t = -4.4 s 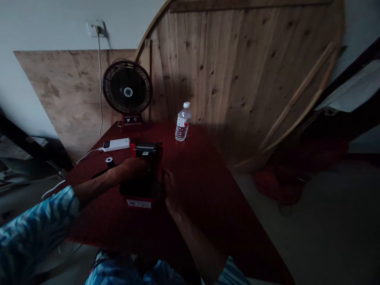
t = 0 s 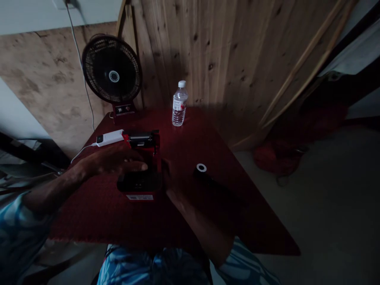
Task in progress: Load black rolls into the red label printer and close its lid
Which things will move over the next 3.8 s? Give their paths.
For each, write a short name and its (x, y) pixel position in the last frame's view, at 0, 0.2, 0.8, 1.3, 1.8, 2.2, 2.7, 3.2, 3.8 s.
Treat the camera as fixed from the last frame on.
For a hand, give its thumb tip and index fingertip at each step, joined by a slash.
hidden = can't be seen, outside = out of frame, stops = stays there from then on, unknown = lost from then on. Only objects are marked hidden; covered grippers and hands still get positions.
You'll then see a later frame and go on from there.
left hand: (142, 170)/(143, 167) (140, 169)/(145, 163) (136, 204)/(144, 203) (134, 218)/(153, 198) (134, 222)/(151, 206) (130, 217)/(147, 202) (128, 215)/(143, 202) (123, 192)/(129, 172) (120, 172)/(122, 154)

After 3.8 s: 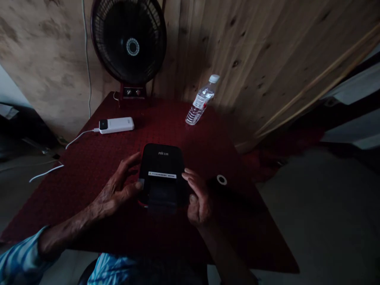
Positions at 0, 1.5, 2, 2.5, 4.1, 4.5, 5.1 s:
black roll with white core: (219, 184) (219, 184) (219, 184) (219, 184) (219, 184) (217, 190) (169, 233)
left hand: (140, 177)/(139, 153) (140, 181)/(143, 154) (158, 165)/(164, 168) (157, 173)/(165, 173) (93, 143)/(101, 140) (89, 143)/(94, 139) (159, 238)/(171, 216)
right hand: (191, 196)/(187, 179) (185, 172)/(178, 167) (184, 172)/(177, 167) (184, 172)/(177, 166) (228, 181)/(227, 167) (221, 182)/(217, 174) (178, 234)/(172, 213)

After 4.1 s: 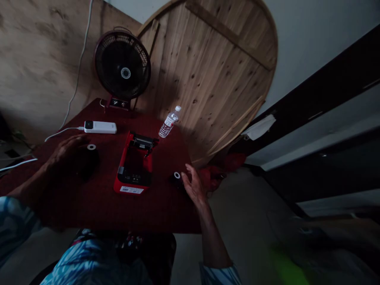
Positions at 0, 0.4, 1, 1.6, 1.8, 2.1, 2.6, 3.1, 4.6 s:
black roll with white core: (176, 179) (175, 180) (142, 194) (136, 203) (138, 205) (135, 196) (144, 202) (142, 211) hidden
left hand: (84, 136)/(89, 135) (82, 135)/(84, 133) (137, 194)/(144, 187) (130, 199)/(141, 195) (131, 200)/(143, 194) (128, 194)/(138, 188) (141, 207)/(146, 195) (140, 222)/(146, 195) unknown
right hand: (182, 174)/(183, 165) (178, 174)/(176, 170) (148, 192)/(145, 184) (149, 207)/(148, 187) (150, 206)/(149, 187) (169, 222)/(163, 211) (148, 224)/(142, 217) (148, 222)/(144, 208) (168, 199)/(166, 195)

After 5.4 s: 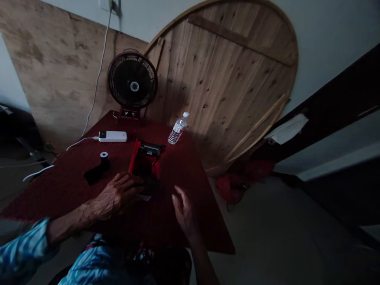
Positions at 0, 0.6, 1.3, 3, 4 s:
left hand: (138, 197)/(145, 192) (132, 196)/(141, 191) (135, 193)/(136, 172) (129, 173)/(132, 163) (149, 165)/(151, 167)
right hand: (174, 195)/(173, 187) (171, 158)/(164, 159) (165, 183)/(159, 178) unknown

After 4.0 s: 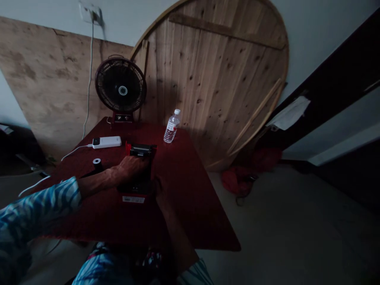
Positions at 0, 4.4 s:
black roll with white core: (98, 165) (104, 174)
left hand: (142, 166)/(145, 168) (97, 171)/(114, 171)

